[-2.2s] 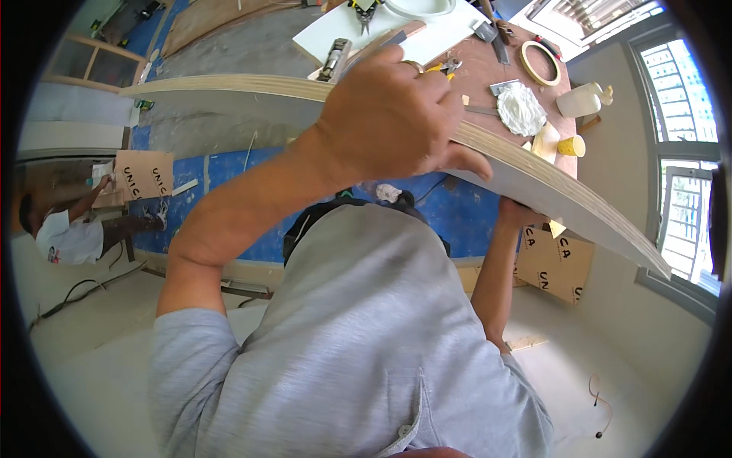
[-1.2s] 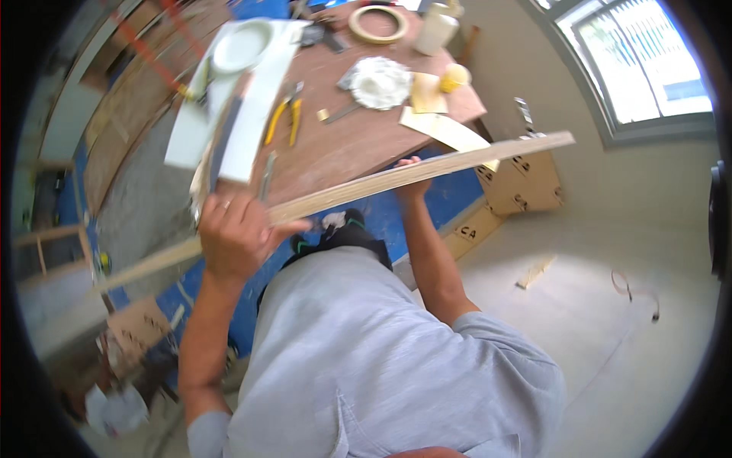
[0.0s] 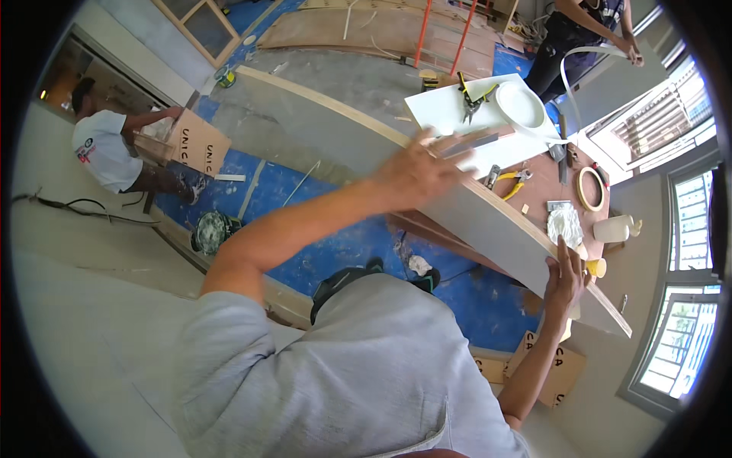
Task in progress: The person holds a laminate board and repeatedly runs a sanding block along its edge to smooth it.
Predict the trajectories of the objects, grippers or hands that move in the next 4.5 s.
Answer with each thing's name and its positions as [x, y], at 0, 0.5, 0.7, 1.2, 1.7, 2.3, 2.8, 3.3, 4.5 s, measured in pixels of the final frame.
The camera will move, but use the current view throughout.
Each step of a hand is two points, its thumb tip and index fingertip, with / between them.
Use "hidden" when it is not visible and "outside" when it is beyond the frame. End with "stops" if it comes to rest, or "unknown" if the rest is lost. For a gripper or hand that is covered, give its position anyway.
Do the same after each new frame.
long white laminated plywood board: [463, 212] [402, 164] [389, 163] [428, 179] [461, 215] [518, 224] [458, 201] [464, 209] [471, 227]
long wooden sanding block with dark sandpaper: [475, 140] [475, 140] [475, 140] [475, 140] [475, 140] [455, 142] [387, 38] [370, 126] [464, 200]
left hand: [451, 191]/[474, 173] [286, 93]/[289, 73] [257, 81]/[257, 67] [301, 109]/[296, 93] [407, 127]/[412, 117] [451, 150]/[456, 129] [461, 41]/[480, 13] [374, 132]/[361, 110] [459, 199]/[488, 190]
right hand: [550, 261]/[560, 236] [560, 254]/[571, 236] [559, 255]/[570, 236] [551, 256]/[562, 237] [541, 272]/[554, 251] [540, 266]/[548, 241] [539, 258]/[557, 238] [527, 244]/[550, 240] [525, 254]/[547, 251]

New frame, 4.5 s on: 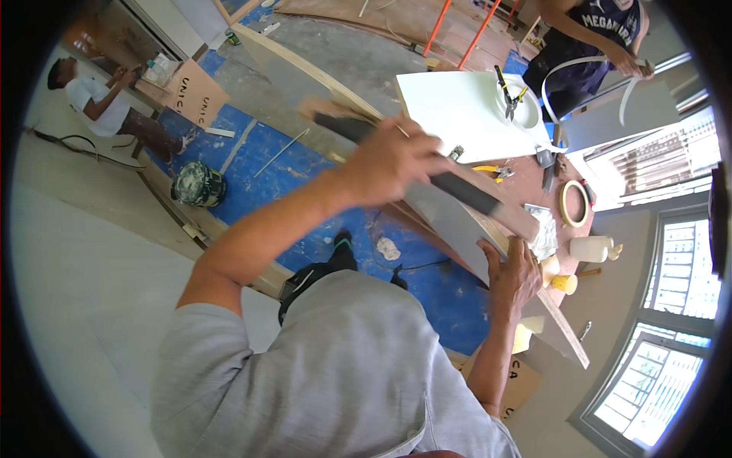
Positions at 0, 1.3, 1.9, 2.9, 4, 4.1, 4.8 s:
long white laminated plywood board: [429, 204] [410, 174] [384, 149] [368, 128] [364, 125] [367, 123] [357, 117]
long wooden sanding block with dark sandpaper: [421, 169] [350, 132] [314, 98] [273, 51] [234, 33] [234, 31] [365, 140]
left hand: [417, 169]/[450, 164] [379, 141]/[397, 120] [314, 88]/[322, 79] [286, 51]/[292, 42] [245, 27]/[244, 22] [250, 22]/[248, 17] [369, 128]/[385, 118]

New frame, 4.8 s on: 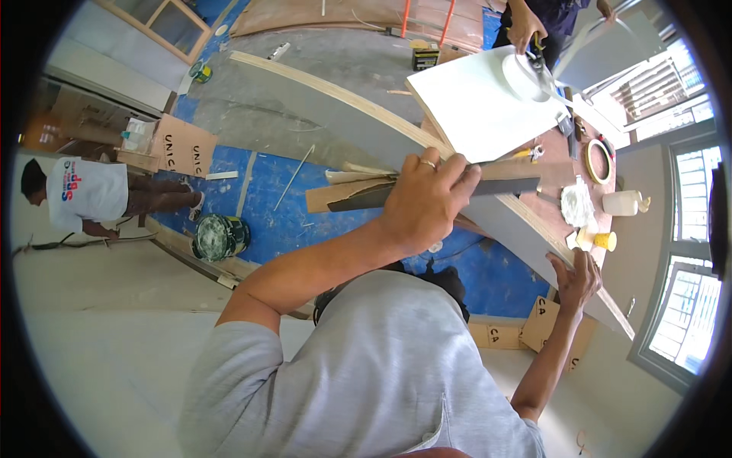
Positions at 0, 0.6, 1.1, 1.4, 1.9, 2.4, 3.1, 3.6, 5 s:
long white laminated plywood board: [395, 143] [435, 173] [428, 170] [431, 177] [412, 166] [416, 154] [399, 152] [415, 162] [579, 257]
long wooden sanding block with dark sandpaper: [437, 187] [312, 113] [298, 83] [333, 122] [273, 107] [277, 89] [232, 64] [301, 102] [518, 176]
left hand: [440, 173]/[452, 158] [343, 102]/[344, 91] [315, 79]/[318, 69] [354, 109]/[352, 105] [292, 88]/[291, 80] [297, 77]/[295, 73] [220, 70]/[226, 54] [278, 108]/[288, 84] [519, 187]/[523, 166]
right hand: [548, 258]/[574, 253] [549, 261]/[573, 258] [551, 262]/[576, 260] [549, 255]/[576, 251] [553, 254]/[578, 250] [552, 248]/[579, 245] [556, 244]/[580, 242] [562, 241]/[584, 236] [602, 279]/[621, 273]

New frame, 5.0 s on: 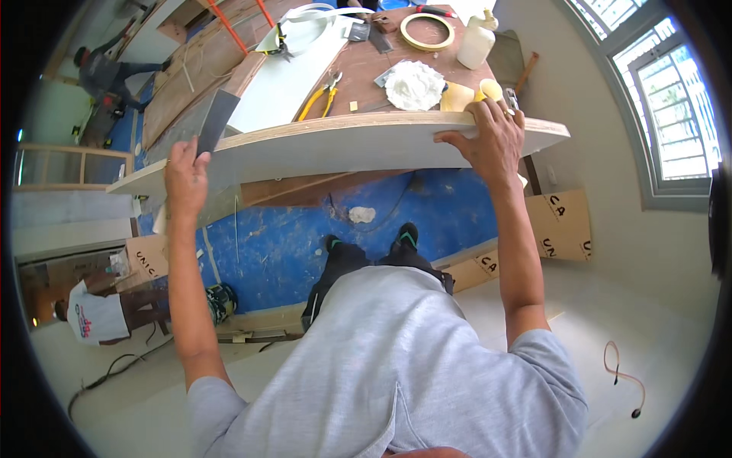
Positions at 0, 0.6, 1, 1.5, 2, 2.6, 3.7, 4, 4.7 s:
long white laminated plywood board: [337, 145] [358, 148] [398, 138] [432, 136] [433, 134] [449, 130] [455, 134] [450, 133] [441, 132]
long wooden sanding block with dark sandpaper: [200, 149] [247, 126] [252, 111] [540, 126] [564, 139] [535, 114] [557, 127] [505, 112] [559, 128]
left hand: [207, 154]/[205, 137] [252, 133]/[241, 116] [244, 130]/[238, 113] [538, 138]/[538, 109] [564, 138]/[567, 113] [530, 131]/[533, 103] [553, 134]/[562, 109] [499, 132]/[509, 103] [559, 137]/[562, 111]
right hand: [436, 140]/[469, 111] [461, 139]/[490, 104] [528, 143]/[545, 105] [511, 137]/[514, 120] [506, 138]/[505, 127] [506, 133]/[514, 113] [511, 131]/[515, 116] [505, 138]/[512, 115] [503, 137]/[506, 118]

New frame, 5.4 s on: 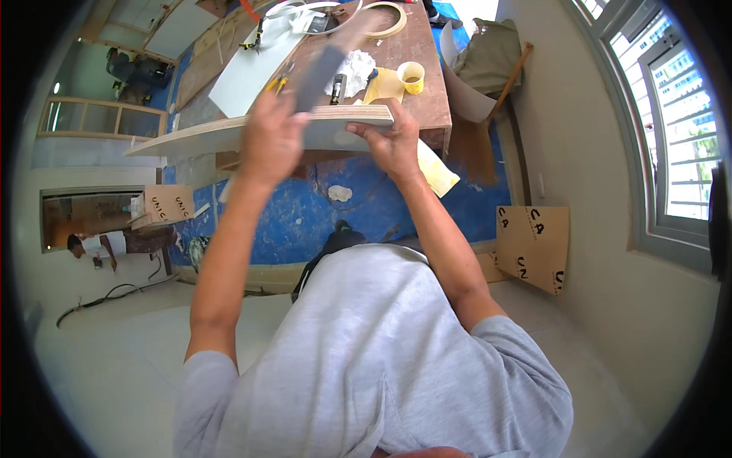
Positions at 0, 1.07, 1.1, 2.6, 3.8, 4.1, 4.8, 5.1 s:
long white laminated plywood board: [234, 135] [243, 138] [243, 140] [270, 138] [271, 130] [262, 130] [252, 139] [264, 137]
long wooden sanding block with dark sandpaper: [300, 101] [331, 121] [330, 125] [237, 120] [223, 134] [208, 127] [194, 132] [211, 130]
left hand: [303, 116]/[296, 101] [295, 117]/[283, 112] [317, 120]/[305, 113] [229, 125]/[241, 102] [232, 122]/[239, 114] [212, 125]/[214, 118] [202, 121]/[199, 122] [218, 122]/[216, 115]
right hand: [350, 128]/[362, 112] [373, 127]/[388, 111] [376, 128]/[392, 112] [392, 122]/[408, 105] [388, 109]/[407, 91] [388, 107]/[407, 91] [393, 119]/[410, 102] [395, 116]/[416, 97]

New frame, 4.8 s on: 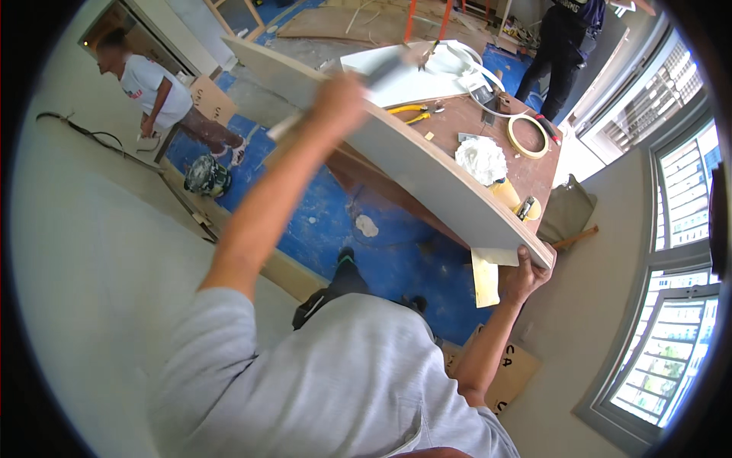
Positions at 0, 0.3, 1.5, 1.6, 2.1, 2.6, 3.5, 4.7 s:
long white laminated plywood board: [395, 155] [404, 162] [343, 116] [346, 116] [344, 118] [318, 99] [310, 96] [300, 87]
long wooden sanding block with dark sandpaper: [349, 94] [368, 111] [286, 82] [288, 78] [287, 79] [342, 118] [322, 112] [257, 66]
left hand: [367, 94]/[360, 89] [382, 112]/[384, 103] [307, 68]/[302, 60] [309, 67]/[304, 58] [307, 68]/[301, 61] [363, 106]/[364, 98] [338, 103]/[349, 89] [273, 54]/[267, 53]
right hand: [521, 250]/[537, 246] [527, 251]/[543, 247] [434, 165]/[475, 126] [371, 127]/[400, 92] [375, 122]/[389, 111] [375, 121]/[394, 123] [382, 129]/[399, 123] [323, 110]/[315, 83]

